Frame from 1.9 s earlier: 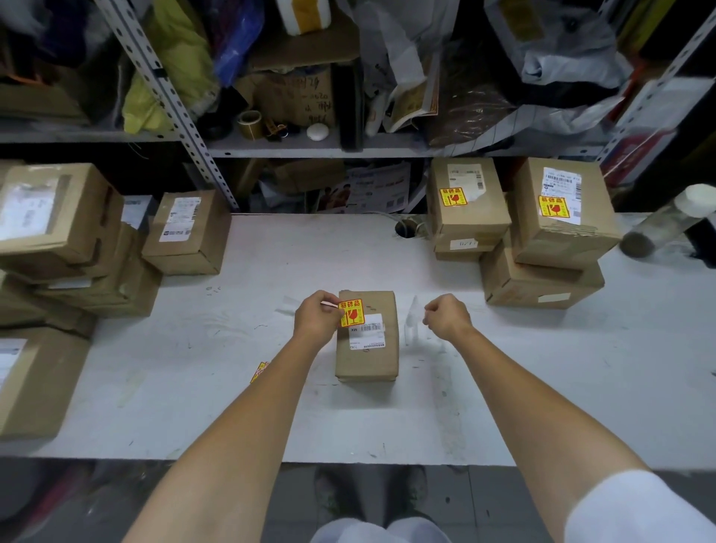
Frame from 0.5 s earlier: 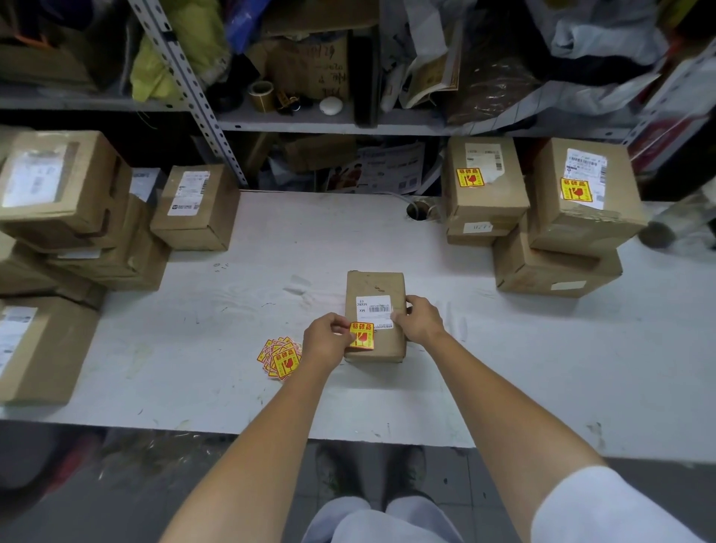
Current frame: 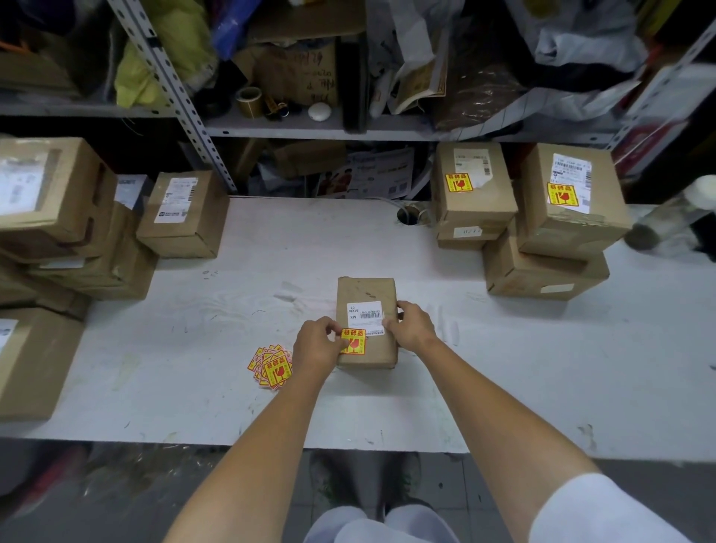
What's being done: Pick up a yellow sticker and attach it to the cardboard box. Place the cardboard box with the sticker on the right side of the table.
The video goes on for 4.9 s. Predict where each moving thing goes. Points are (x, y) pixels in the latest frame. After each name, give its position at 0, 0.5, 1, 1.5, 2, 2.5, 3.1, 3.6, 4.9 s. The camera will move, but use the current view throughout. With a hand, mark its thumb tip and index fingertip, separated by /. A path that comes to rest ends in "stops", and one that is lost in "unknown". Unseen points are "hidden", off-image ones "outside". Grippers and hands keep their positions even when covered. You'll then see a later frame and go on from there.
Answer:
cardboard box with small white label: (367, 321) (367, 321) (366, 320) (370, 233) (469, 163) (500, 144) (496, 146) (492, 150) (492, 150)
yellow fragile sticker: (352, 341) (353, 341) (352, 339) (353, 251) (450, 178) (485, 154) stops
left hand: (347, 338)/(339, 330) (358, 328)/(349, 325) (354, 343)/(347, 320) (351, 249)/(337, 225) (454, 178)/(450, 145) (495, 151)/(480, 132) (492, 143)/(467, 137) (427, 167)/(422, 158) outside
right hand: (386, 320)/(393, 306) (386, 320)/(391, 308) (381, 318)/(390, 301) (379, 246)/(391, 222) (490, 169)/(502, 148) (522, 145)/(523, 132) (518, 139)/(526, 130) (518, 165)/(525, 157) (61, 195)/(78, 183)

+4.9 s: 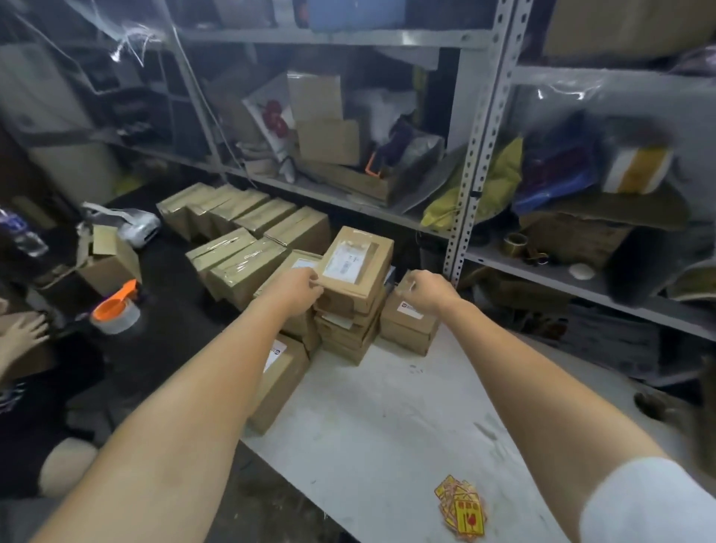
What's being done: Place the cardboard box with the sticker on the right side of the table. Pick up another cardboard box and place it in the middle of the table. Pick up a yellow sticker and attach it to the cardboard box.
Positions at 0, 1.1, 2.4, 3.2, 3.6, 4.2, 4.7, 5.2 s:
cardboard box with label and dark stripe: (355, 269) (383, 263) (617, 493) (618, 496) (618, 504) stops
yellow fragile sticker: (469, 517) (469, 517) (469, 517) (469, 517) (469, 517) (474, 518) (480, 517) (608, 459)
left hand: (320, 284)/(317, 276) (362, 254)/(352, 241) (606, 496)/(602, 466) (580, 501)/(561, 479) (475, 520)/(473, 501) (484, 533)/(477, 505) (473, 499)/(478, 488) (594, 450)/(614, 442)
right hand: (401, 290)/(405, 282) (396, 262)/(402, 249) (661, 517)/(665, 488) (646, 513)/(656, 491) (647, 514)/(657, 492) (646, 511)/(654, 489) (645, 512)/(656, 494) (657, 478)/(650, 475)

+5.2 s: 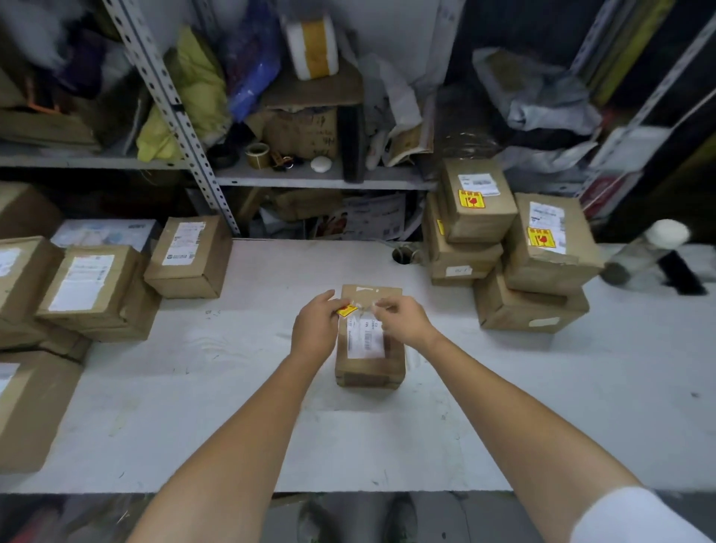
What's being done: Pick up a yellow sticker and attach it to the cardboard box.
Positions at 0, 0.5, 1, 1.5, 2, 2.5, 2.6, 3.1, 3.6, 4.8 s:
yellow fragile sticker: (348, 310) (372, 310) (376, 306) (383, 314) (386, 319) (379, 315) (373, 311) (373, 315) stops
left hand: (331, 309)/(346, 296) (355, 310)/(371, 292) (363, 303)/(363, 292) (364, 304)/(370, 309) (373, 320)/(377, 324) (371, 322)/(373, 325) (368, 320)/(370, 322) (366, 309)/(369, 312) (368, 318)/(365, 317) (376, 316)/(376, 317)
right hand: (372, 307)/(375, 306) (389, 308)/(386, 311) (388, 305)/(390, 303) (393, 303)/(390, 301) (391, 307)/(383, 304) (379, 307)/(379, 299) (377, 309)/(376, 304) (374, 308)/(366, 307) (371, 312)/(370, 303) (380, 316)/(378, 319)

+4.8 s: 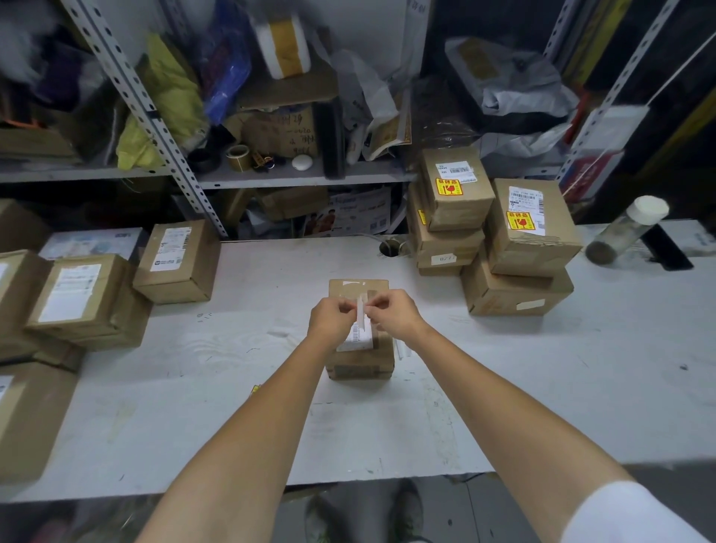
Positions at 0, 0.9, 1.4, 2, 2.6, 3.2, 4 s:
cardboard box with label and dark stripe: (360, 330) (360, 330) (360, 330) (360, 330) (360, 329) (354, 319) (487, 351)
yellow fragile sticker: (360, 310) (345, 306) (342, 290) (345, 296) (346, 296) (340, 284) (473, 310)
left hand: (360, 307)/(360, 309) (336, 302)/(329, 292) (335, 284)/(332, 280) (344, 293)/(327, 279) (338, 291)/(330, 286) (331, 316)/(317, 298) (466, 345)/(458, 327)
right hand: (364, 308)/(362, 310) (396, 315)/(402, 312) (375, 320)/(381, 314) (373, 320)/(380, 314) (374, 320)/(379, 314) (370, 314)/(374, 307) (509, 349)/(511, 335)

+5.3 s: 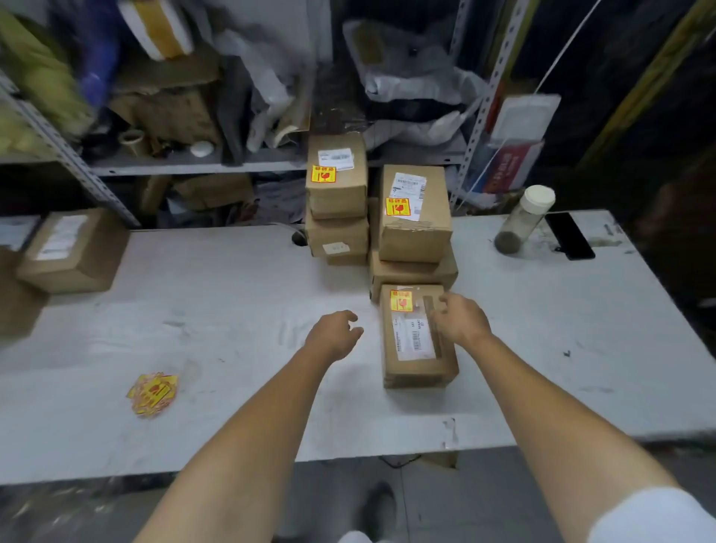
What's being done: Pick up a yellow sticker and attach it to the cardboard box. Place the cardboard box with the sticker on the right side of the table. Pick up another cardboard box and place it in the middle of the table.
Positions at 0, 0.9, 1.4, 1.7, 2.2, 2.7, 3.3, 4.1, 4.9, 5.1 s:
cardboard box with long white label: (74, 251) (74, 251) (74, 251) (74, 251) (73, 246) (79, 245) (79, 258) (193, 296) (237, 328) (238, 327)
left hand: (359, 325)/(353, 316) (36, 324)/(40, 313) outside outside (27, 273)/(17, 262) (32, 265)/(25, 255) (32, 265)/(30, 259) (156, 305)/(158, 293) (205, 338)/(206, 319) (207, 336)/(204, 318)
right hand: (436, 308)/(439, 302) (151, 295)/(167, 280) (73, 269)/(88, 258) (62, 254)/(78, 245) (65, 241)/(88, 231) (71, 243)/(88, 226) (72, 254)/(79, 234) (193, 301)/(199, 276) (238, 334)/(249, 312) (235, 331)/(247, 313)

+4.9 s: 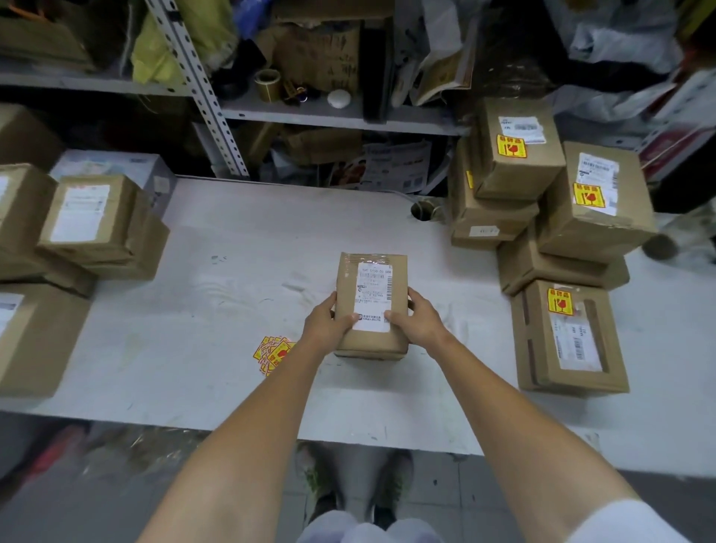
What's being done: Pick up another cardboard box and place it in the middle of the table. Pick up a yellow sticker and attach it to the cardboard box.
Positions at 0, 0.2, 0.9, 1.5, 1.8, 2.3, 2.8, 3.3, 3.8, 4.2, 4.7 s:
yellow fragile sticker: (280, 355) (280, 355) (286, 356) (292, 357) (293, 360) (291, 363) (309, 288) (378, 269) (380, 282) (374, 283) (390, 278)
left hand: (360, 315)/(351, 294) (357, 313)/(346, 291) (310, 328)/(305, 313) (288, 373)/(288, 355) (294, 370)/(290, 358) (284, 367)/(284, 363) (302, 292)/(305, 285) (378, 275)/(384, 264) (376, 274)/(374, 254) (367, 274)/(371, 260) (385, 277)/(388, 279)
right hand: (386, 314)/(393, 291) (385, 311)/(392, 292) (383, 311)/(391, 294) (383, 310)/(391, 292) (383, 310)/(390, 292) (382, 311)/(390, 294) (385, 304)/(396, 291) (391, 273)/(385, 278) (400, 280)/(394, 284) (391, 288)/(386, 292) (397, 278)/(390, 285)

